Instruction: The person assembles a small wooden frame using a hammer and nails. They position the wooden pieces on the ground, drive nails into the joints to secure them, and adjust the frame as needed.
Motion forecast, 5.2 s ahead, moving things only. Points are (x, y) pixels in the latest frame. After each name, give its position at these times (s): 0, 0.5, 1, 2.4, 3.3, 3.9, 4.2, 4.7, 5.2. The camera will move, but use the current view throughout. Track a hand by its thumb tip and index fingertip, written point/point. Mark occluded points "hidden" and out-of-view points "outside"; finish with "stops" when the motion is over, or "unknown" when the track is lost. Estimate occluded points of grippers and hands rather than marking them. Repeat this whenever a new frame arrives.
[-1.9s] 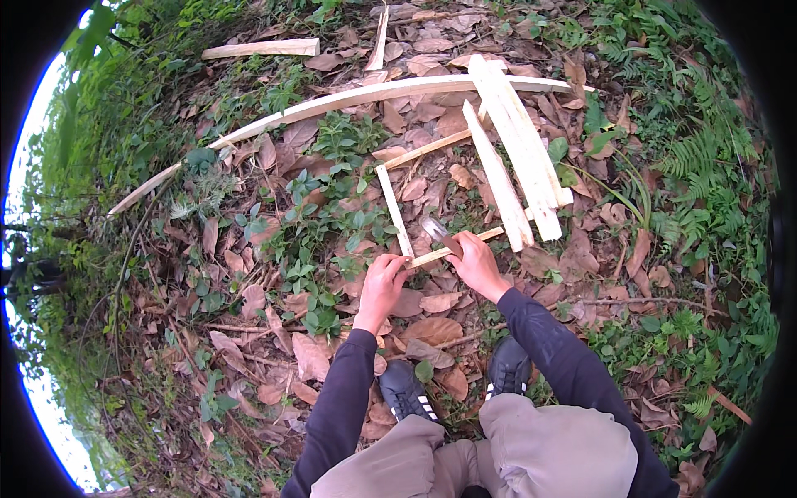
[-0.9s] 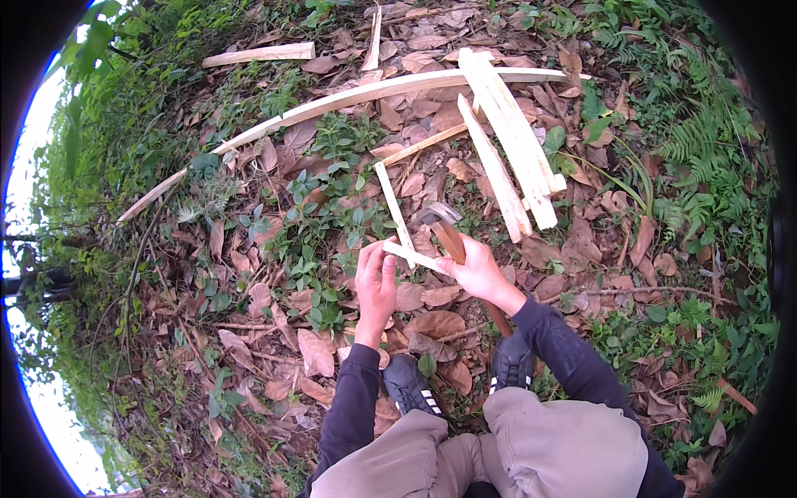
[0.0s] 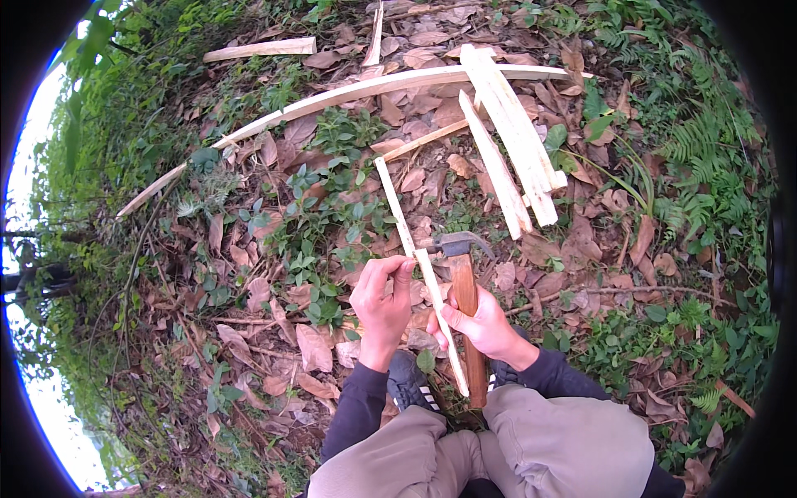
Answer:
claw hammer with wooden handle: (466, 294) (472, 268) (502, 283) (504, 283) (491, 269) (509, 254) (500, 255) (509, 270) (485, 267)
short narrow wooden slat: (441, 316) (446, 275) (416, 262) (419, 277) stops
left hand: (409, 260)/(403, 260) (456, 299)/(445, 279) (412, 272)/(402, 282) (397, 260)/(391, 256) stops
right hand: (444, 307)/(451, 305) (450, 270)/(448, 267) (487, 282)/(492, 286) (499, 290)/(506, 287) (492, 275)/(503, 267) (495, 264)/(504, 261) (493, 268)/(502, 263) (495, 278)/(503, 270) (484, 272)/(492, 270)

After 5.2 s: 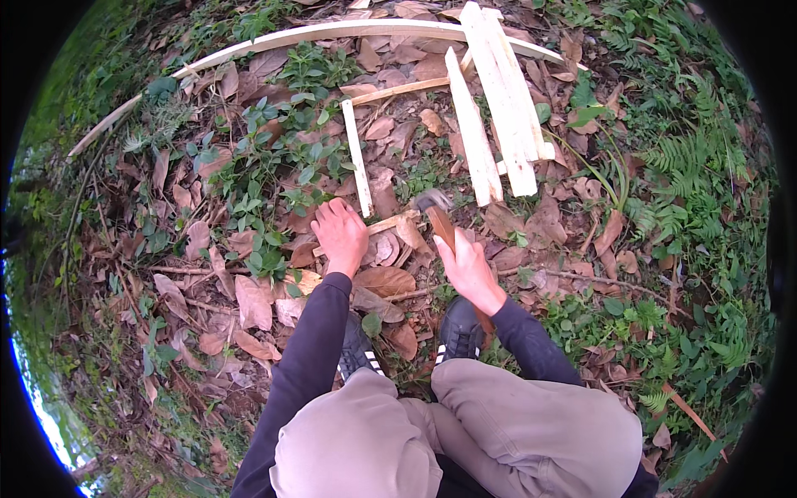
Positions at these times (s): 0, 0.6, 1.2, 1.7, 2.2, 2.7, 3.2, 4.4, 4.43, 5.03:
claw hammer with wooden handle: (446, 232) (472, 246) (469, 223) (492, 229) (483, 244) (481, 246) (488, 247) (431, 253) (431, 253) (440, 255)
short narrow wooden slat: (369, 230) (372, 231) (367, 230) (374, 229) (369, 239) (374, 250) (390, 270) (364, 233) stops
left hand: (349, 209)/(343, 206) (352, 208)/(345, 207) (349, 209)/(341, 207) (366, 219)/(355, 215) (361, 248)/(364, 233) (359, 264)/(363, 255) (367, 284)/(369, 275) (366, 234)/(367, 231) stops
right hand: (445, 237)/(453, 236) (454, 246)/(466, 242) (456, 234)/(464, 233) (483, 233)/(484, 236) (475, 250)/(477, 250) (464, 258)/(470, 253) (453, 260)/(469, 257) (410, 263)/(415, 256) (412, 265)/(416, 258) (417, 271)/(423, 265)

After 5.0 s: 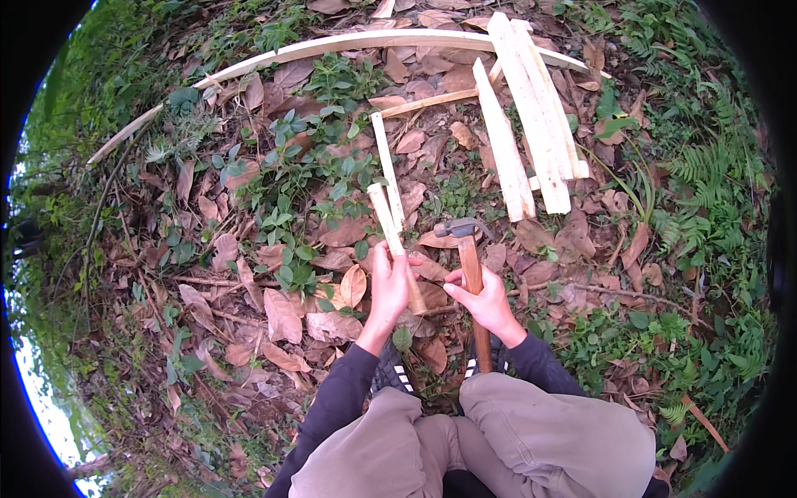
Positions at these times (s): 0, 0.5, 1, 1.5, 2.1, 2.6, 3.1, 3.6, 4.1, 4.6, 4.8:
claw hammer with wooden handle: (472, 269) (484, 268) (486, 272) (504, 247) (460, 149) (456, 247) (434, 242) (458, 257) (435, 249) (423, 246) (456, 228)
short narrow wooden slat: (396, 247) (363, 241) (356, 236) (357, 237) (351, 240) (358, 234) (359, 235) (358, 234) (362, 229) (359, 230) (355, 233)
left hand: (398, 247)/(401, 243) (361, 230)/(350, 244) (358, 211)/(352, 221) (373, 208)/(362, 223) (363, 206)/(355, 203) (369, 201)/(361, 200) (370, 201)/(363, 200) (372, 198)/(366, 197) (370, 196)/(363, 194) (366, 191)/(358, 190) (368, 197)/(360, 196)
right hand: (449, 285)/(455, 279) (463, 279)/(469, 279) (465, 283)/(471, 283) (486, 266)/(494, 264) (480, 164)/(490, 143) (447, 266)/(458, 267) (436, 265)/(451, 265) (436, 273)/(449, 270) (437, 264)/(450, 261) (424, 264)/(436, 266) (441, 255)/(450, 255)

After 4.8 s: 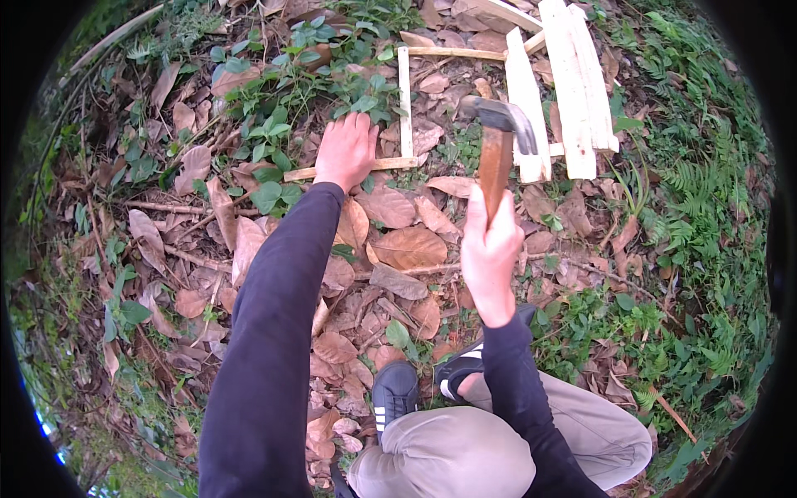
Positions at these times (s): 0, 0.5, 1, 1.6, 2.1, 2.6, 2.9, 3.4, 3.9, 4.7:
claw hammer with wooden handle: (494, 168) (674, 65) (613, 91) (613, 86) (445, 94) (422, 100) (419, 97) (414, 101) (425, 107) (451, 199)
short narrow wooden slat: (352, 168) (348, 165) (352, 172) (376, 187) (343, 177) (366, 199) (394, 208) (405, 220) (430, 227) (443, 197)
left hand: (377, 130)/(367, 128) (371, 167)/(365, 156) (382, 178)/(357, 169) (403, 183)/(379, 182) (376, 177)/(353, 173) (389, 194)/(369, 196) (404, 201)/(393, 222) (408, 202)/(411, 229) (439, 219)/(419, 223) (424, 135)/(415, 140)
right hand: (475, 194)/(479, 197) (654, 83)/(634, 103) (590, 118)/(599, 110) (597, 115)/(600, 100) (439, 107)/(445, 107) (403, 130)/(413, 128) (401, 128)/(416, 126) (397, 130)/(409, 127) (408, 132)/(416, 133) (451, 230)/(453, 212)

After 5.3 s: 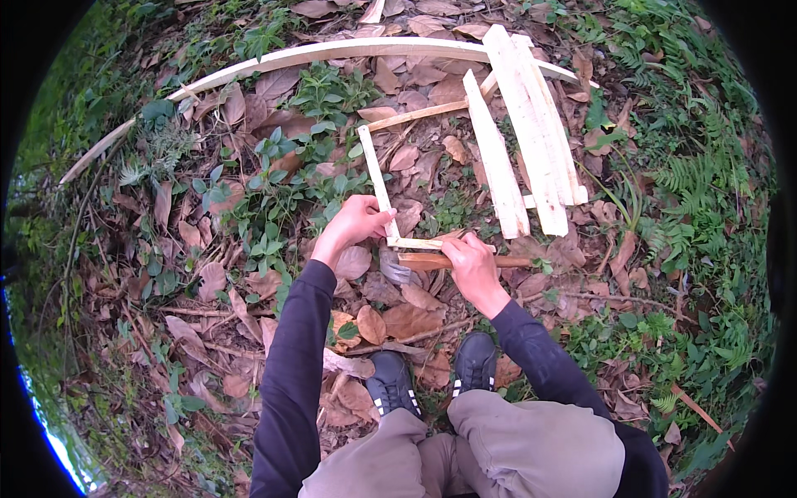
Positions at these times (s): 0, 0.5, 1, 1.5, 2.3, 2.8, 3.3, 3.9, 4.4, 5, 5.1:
claw hammer with wooden handle: (438, 261) (438, 261) (438, 261) (443, 273) (512, 280) (527, 284) (515, 283) (464, 285) (489, 228) (507, 239) (512, 239)
short narrow wooden slat: (436, 244) (438, 234) (443, 230) (448, 228) (450, 227) (452, 227) (445, 228) stops
left hand: (395, 211)/(390, 216) (389, 208)/(384, 214) (395, 210)/(390, 214) (399, 206)/(393, 214) (409, 231)/(424, 225) (407, 235)/(424, 226) (375, 220)/(412, 227) (398, 249)/(395, 234) (402, 245)/(397, 236) (469, 225)/(465, 220) (466, 225)/(463, 220)
right hand: (456, 258)/(447, 249) (446, 250)/(445, 244) (452, 244)/(448, 237) (466, 272)/(463, 267) (498, 282)/(503, 283) (511, 285)/(515, 281) (499, 286)/(507, 288) (458, 287)/(465, 280) (495, 233)/(499, 226) (517, 230)/(524, 236) (518, 231)/(525, 237)

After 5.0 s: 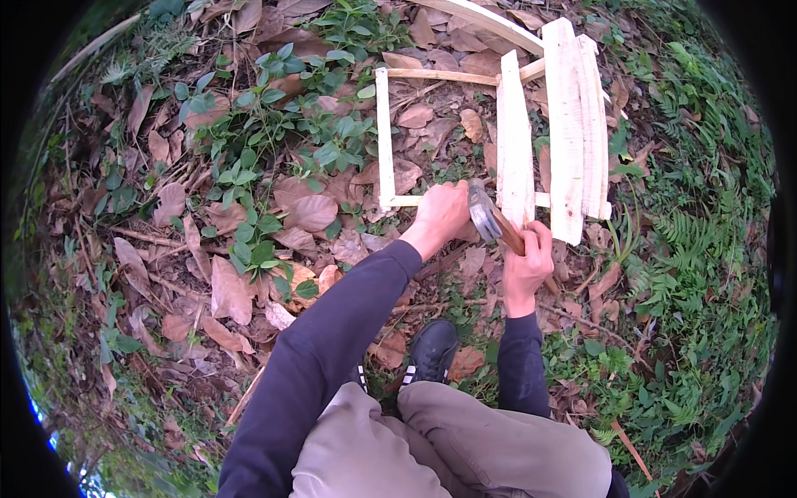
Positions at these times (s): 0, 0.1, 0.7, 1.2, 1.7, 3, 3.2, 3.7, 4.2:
claw hammer with wooden handle: (508, 234) (512, 237) (494, 240) (505, 233) (500, 233) (503, 234) (510, 224) (492, 264) (451, 243)
left hand: (466, 208)/(464, 201) (464, 207)/(462, 200) (481, 211)/(472, 202) (473, 223)/(476, 199) (475, 212)/(473, 200) (471, 219)/(478, 199) (470, 224)/(476, 208) (393, 205)/(387, 203) (387, 202)/(384, 193)
right hand: (517, 228)/(523, 237) (517, 230)/(523, 238) (508, 235)/(512, 241) (511, 228)/(518, 235) (511, 231)/(517, 238) (513, 230)/(519, 237) (518, 231)/(524, 231) (480, 264)/(493, 272) (442, 258)/(451, 264)

